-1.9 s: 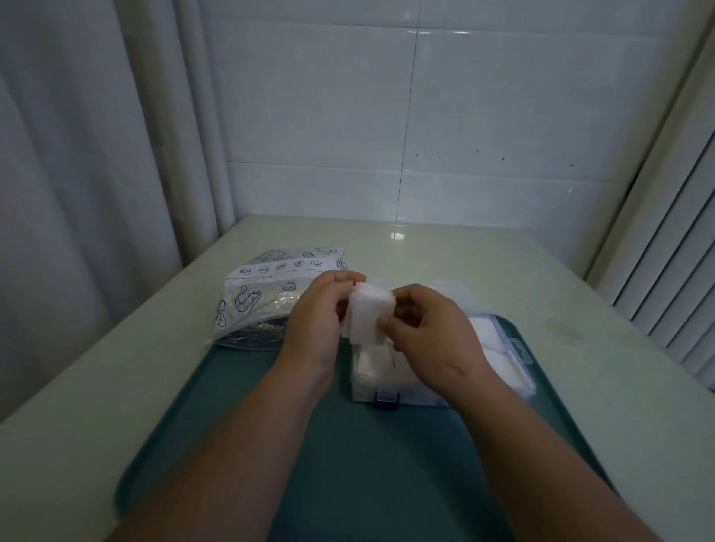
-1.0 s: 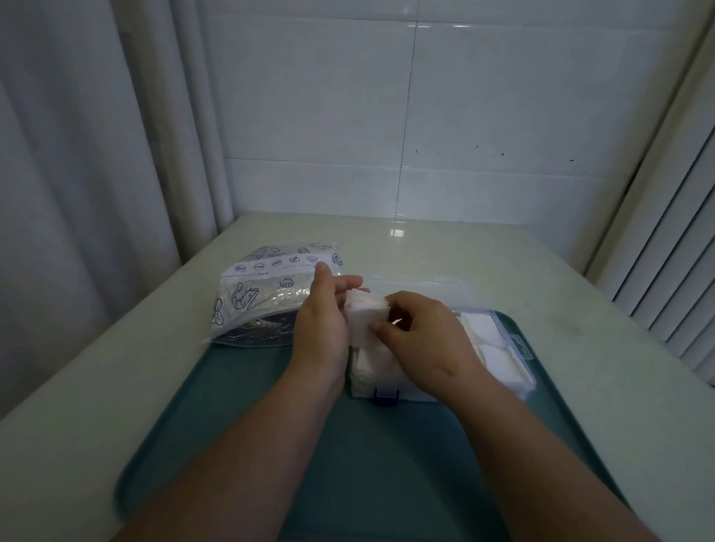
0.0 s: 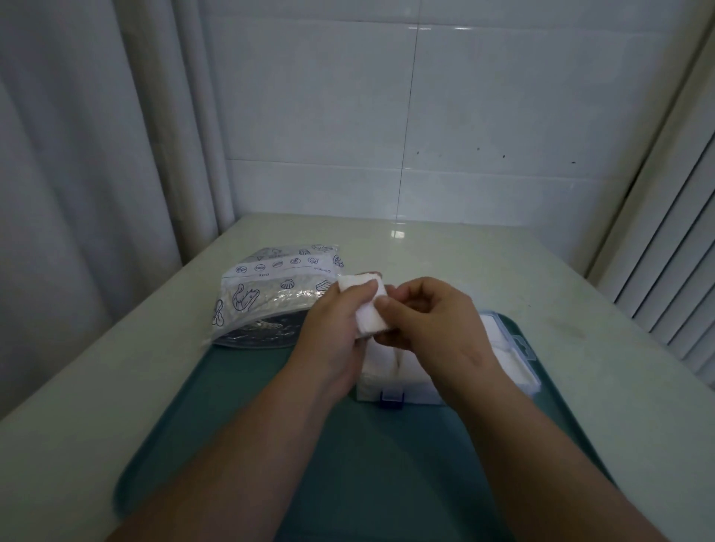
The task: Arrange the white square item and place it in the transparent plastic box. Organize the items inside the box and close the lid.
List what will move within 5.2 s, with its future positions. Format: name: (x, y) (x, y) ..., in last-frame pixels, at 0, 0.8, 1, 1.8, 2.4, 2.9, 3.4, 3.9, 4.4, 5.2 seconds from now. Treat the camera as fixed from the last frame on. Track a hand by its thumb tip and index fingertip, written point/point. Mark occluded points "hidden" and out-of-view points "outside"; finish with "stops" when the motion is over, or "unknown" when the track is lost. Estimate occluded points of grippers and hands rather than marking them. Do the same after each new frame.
stack of white square pads: (364, 303) (360, 313) (360, 303) (506, 291) (482, 312) (476, 316) (416, 320) stops
clear plastic box with blue latches: (442, 360) (442, 360) (442, 360) (442, 360) (442, 360) (442, 360) (439, 355) (402, 365) (395, 370) (400, 361)
left hand: (374, 285)/(381, 276) (372, 307)/(370, 290) (358, 291)/(363, 285) (442, 298)/(437, 283) (439, 315)/(438, 301) (442, 328)/(429, 319) (364, 295)/(375, 295) (327, 310)/(334, 303) (314, 307)/(327, 302) (321, 311)/(328, 306)
right hand: (379, 303)/(387, 307) (381, 329)/(388, 240) (422, 293)/(417, 259) (463, 298)/(467, 300) (454, 323)/(454, 318) (457, 326)/(459, 323) (483, 311)/(490, 306) (452, 331)/(463, 311) (465, 307)/(452, 315) (470, 310)/(461, 314)

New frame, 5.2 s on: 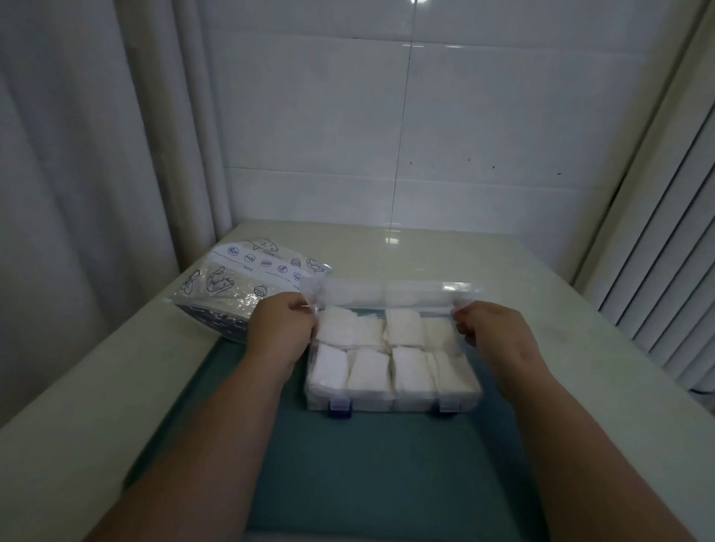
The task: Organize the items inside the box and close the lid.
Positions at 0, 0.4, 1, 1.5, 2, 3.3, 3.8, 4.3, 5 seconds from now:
clear plastic box with blue latches: (392, 362) (385, 358) (383, 346) stops
left hand: (318, 316)/(324, 310) (323, 321)/(320, 323) (348, 329)/(354, 304) (370, 363)/(372, 324) (376, 355)/(375, 320) (323, 338)/(344, 324) (339, 349)/(340, 328) (353, 378)/(341, 328) (346, 380)/(343, 328)
right hand: (459, 315)/(449, 318) (447, 330)/(443, 325) (415, 334)/(422, 300) (403, 354)/(407, 324) (405, 349)/(411, 324) (430, 354)/(427, 323) (421, 364)/(418, 329) (409, 380)/(420, 336) (417, 372)/(417, 327)

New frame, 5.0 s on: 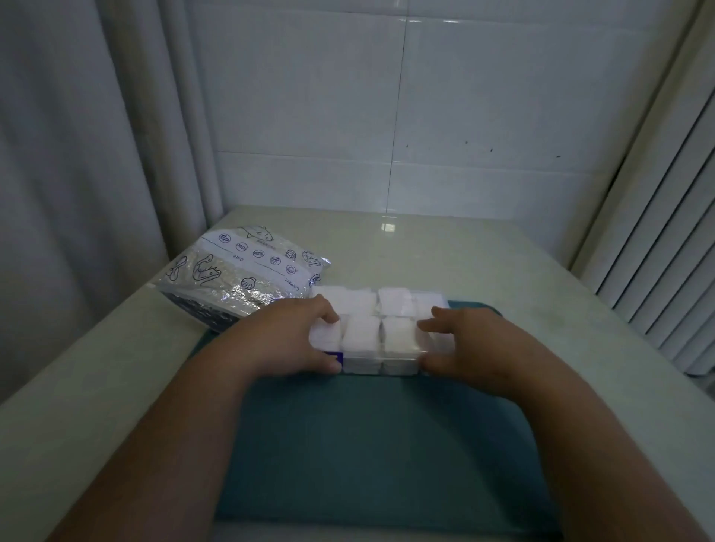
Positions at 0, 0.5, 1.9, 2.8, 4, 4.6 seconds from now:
clear plastic box with blue latches: (381, 330) (382, 330) (441, 324) (421, 339) stops
printed silver foil zip bag: (240, 275) (240, 275) (240, 275) (305, 261) (402, 256) (386, 265)
left hand: (342, 368)/(339, 315) (340, 355)/(339, 310) (355, 314)/(360, 299) (329, 258)/(351, 266) (327, 262)/(330, 262) (312, 289)/(319, 271)
right hand: (415, 359)/(414, 314) (425, 359)/(417, 322) (497, 326)/(499, 314) (378, 312)/(396, 240) (438, 269)/(438, 280) (462, 274)/(477, 267)

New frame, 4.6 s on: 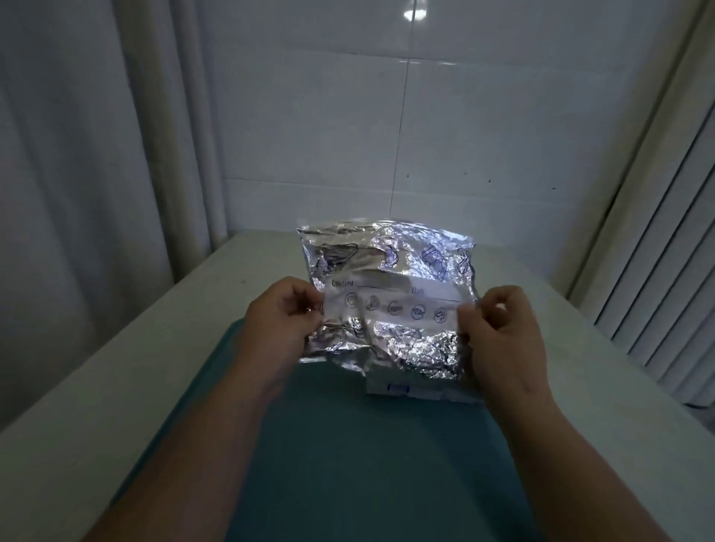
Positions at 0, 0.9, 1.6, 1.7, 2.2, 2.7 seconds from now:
printed silver foil zip bag: (390, 300) (379, 321) (329, 295) (312, 296) (281, 324) (284, 333)
left hand: (315, 319)/(322, 302) (323, 328)/(325, 267) (270, 303)/(273, 279) (250, 306)/(250, 282) (228, 331)/(228, 312) (274, 338)/(272, 320)
right hand: (464, 307)/(479, 302) (457, 335)/(446, 302) (409, 324)/(402, 307) (385, 320)/(376, 304) (341, 333)/(338, 323) (333, 369)/(333, 358)

